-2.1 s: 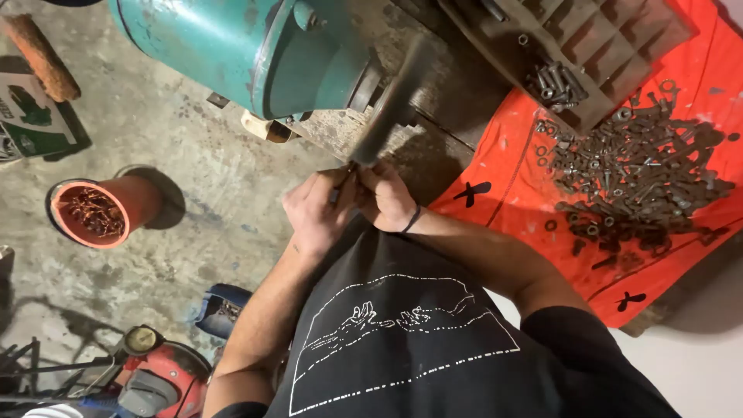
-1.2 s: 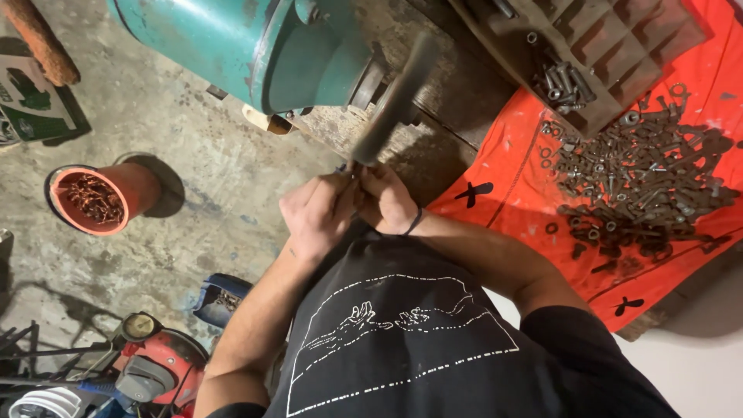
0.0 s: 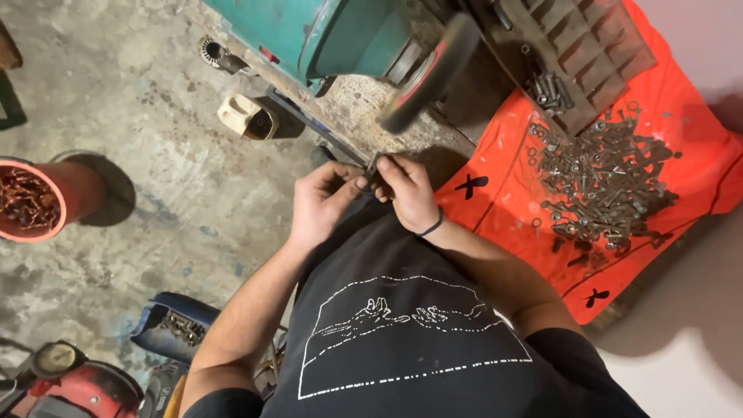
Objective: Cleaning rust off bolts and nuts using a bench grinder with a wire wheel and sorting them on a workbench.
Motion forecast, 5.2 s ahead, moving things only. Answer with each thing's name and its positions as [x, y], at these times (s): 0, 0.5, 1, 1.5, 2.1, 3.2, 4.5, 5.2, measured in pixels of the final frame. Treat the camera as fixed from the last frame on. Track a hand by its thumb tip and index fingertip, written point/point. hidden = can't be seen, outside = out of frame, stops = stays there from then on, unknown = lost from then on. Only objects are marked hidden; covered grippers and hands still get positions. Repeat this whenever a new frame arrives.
short thick metal stud: [371, 170] [380, 138] [385, 157] [377, 161] [445, 196] outside hidden outside
left hand: [361, 182]/[358, 178] [373, 143]/[377, 160] [372, 174]/[362, 187] [368, 182]/[362, 190] [417, 208]/[414, 211] [417, 223]/[413, 209] [502, 238]/[494, 237] [526, 245]/[513, 237]
right hand: [383, 160]/[376, 170] [385, 152]/[379, 150] [383, 175]/[375, 167] [382, 182]/[372, 170] [427, 194]/[428, 199] outside [607, 215]/[605, 208] [645, 136]/[654, 117]

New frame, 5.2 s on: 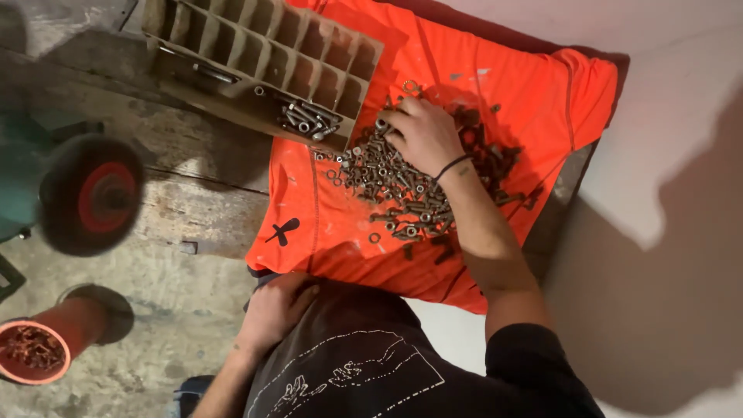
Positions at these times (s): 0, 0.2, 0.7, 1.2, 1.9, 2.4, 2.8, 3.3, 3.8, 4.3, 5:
large hex nut: [382, 124] [385, 122] [376, 241] [226, 277] [135, 257] [125, 260] [112, 261] [122, 256] [127, 256] stops
left hand: [315, 290]/[307, 284] [323, 289]/[315, 283] [343, 270]/[341, 232] [224, 295]/[213, 280] [125, 268]/[120, 260] [104, 275]/[97, 268] [84, 275]/[87, 277] [91, 267]/[93, 269] [105, 269]/[103, 263] [95, 268]/[103, 269] [96, 268]/[91, 266]
right hand: [387, 135]/[383, 114] [385, 134]/[386, 114] [392, 248]/[371, 232] [231, 278]/[230, 266] [149, 253]/[147, 253] [150, 253]/[147, 253] [138, 254]/[137, 256] [145, 252]/[139, 257] [150, 250]/[147, 254] [155, 249]/[148, 257] [162, 248]/[158, 256]

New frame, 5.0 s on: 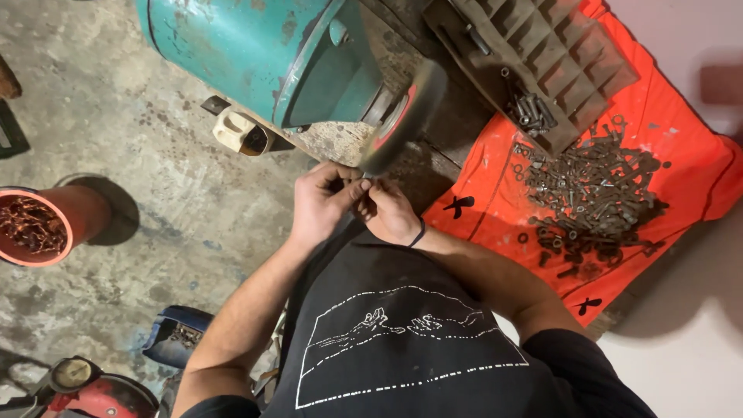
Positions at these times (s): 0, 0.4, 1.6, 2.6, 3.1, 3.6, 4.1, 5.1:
large hex nut: [367, 179] [360, 183] [364, 176] [363, 177] [356, 194] [362, 173] [364, 176] [356, 171]
left hand: [363, 182]/[356, 178] [349, 190]/[349, 190] [356, 189]/[353, 178] [356, 186]/[350, 175] [342, 206]/[346, 189] [357, 182]/[351, 173] [359, 183]/[352, 171] [352, 179]/[343, 170]
right hand: [372, 181]/[368, 187] [365, 185]/[356, 187] [374, 179]/[362, 185] [373, 178]/[362, 185] [358, 200]/[351, 191] [372, 182]/[358, 173] [370, 180]/[357, 174] [365, 179]/[360, 177]

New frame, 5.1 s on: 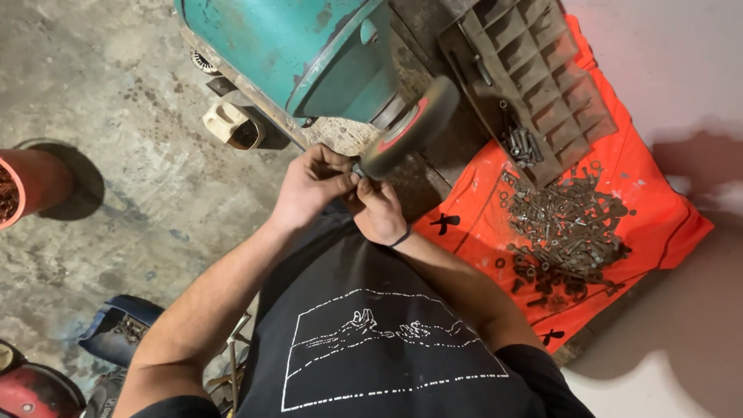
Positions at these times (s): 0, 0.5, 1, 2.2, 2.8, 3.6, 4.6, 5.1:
large hex nut: [358, 171] [364, 177] [368, 197] [358, 188] [367, 182] [368, 183] [360, 174] [366, 181]
left hand: [353, 178]/[345, 168] [354, 181]/[347, 172] [357, 207]/[356, 193] [352, 199]/[349, 179] [366, 185]/[366, 178] [364, 182]/[363, 184] [356, 176]/[357, 170] [362, 180]/[364, 177]
right hand: [365, 181]/[360, 178] [370, 187]/[362, 184] [368, 209]/[354, 199] [361, 198]/[347, 188] [376, 187]/[370, 181] [374, 188]/[365, 182] [365, 183]/[360, 177] [372, 187]/[364, 179]

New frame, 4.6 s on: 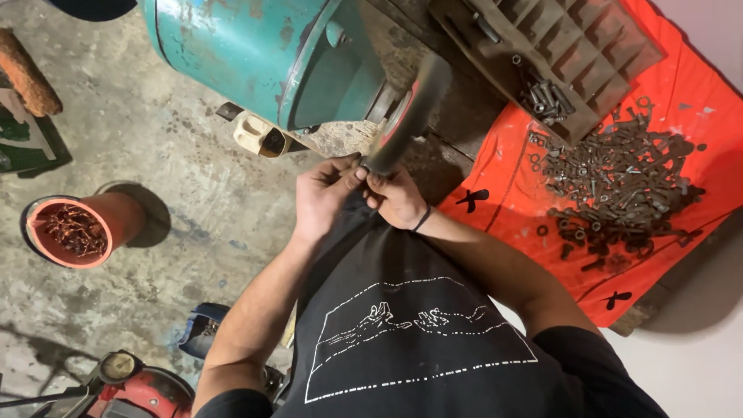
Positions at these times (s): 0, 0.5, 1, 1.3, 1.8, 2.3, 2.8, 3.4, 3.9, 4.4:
large hex nut: [366, 168] [373, 175] [370, 169] [373, 172] [368, 176] [388, 213] [433, 229] [616, 139] hidden hidden
left hand: [360, 173]/[361, 166] [366, 176]/[369, 172] [366, 172]/[368, 160] [368, 176]/[369, 167] [358, 181]/[357, 166] [385, 225]/[388, 197] [426, 225]/[435, 210] [511, 255]/[506, 249] [563, 250]/[562, 236] [546, 234]/[543, 229]
right hand: [374, 176]/[369, 171] [381, 179]/[373, 171] [377, 177]/[375, 170] [379, 176]/[373, 167] [375, 183]/[370, 175] [391, 220]/[388, 201] [439, 241]/[447, 223] [610, 146]/[630, 129] [734, 180]/[739, 171] [714, 252]/[710, 244]

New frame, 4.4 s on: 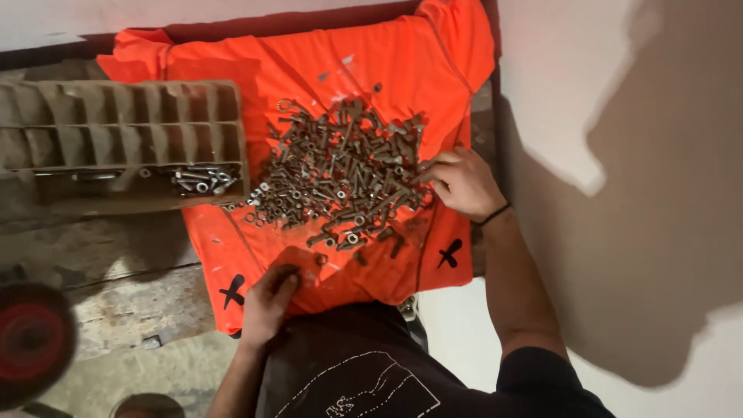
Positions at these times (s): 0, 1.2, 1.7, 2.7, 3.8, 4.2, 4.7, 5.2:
long thin rusty rod: [423, 176] [281, 269] [241, 315] [429, 139] [420, 157] stops
rusty bolt: hidden hidden hidden hidden [410, 143] [437, 160] [434, 163] [432, 167]
rusty bolt: hidden hidden hidden hidden hidden [402, 146] [402, 148] [433, 138]
left hand: [292, 280]/[297, 271] [241, 288]/[253, 273] [191, 361]/[203, 327] [315, 307]/[319, 281] [326, 290]/[329, 272] [324, 287]/[328, 271] [324, 288]/[328, 272] [331, 288]/[334, 275]
right hand: [435, 181]/[425, 178] [310, 279]/[315, 280] [266, 308]/[265, 293] [424, 176]/[429, 171] [409, 162]/[409, 141] [442, 146]/[445, 134] [398, 161]/[401, 134] [428, 157]/[435, 129]

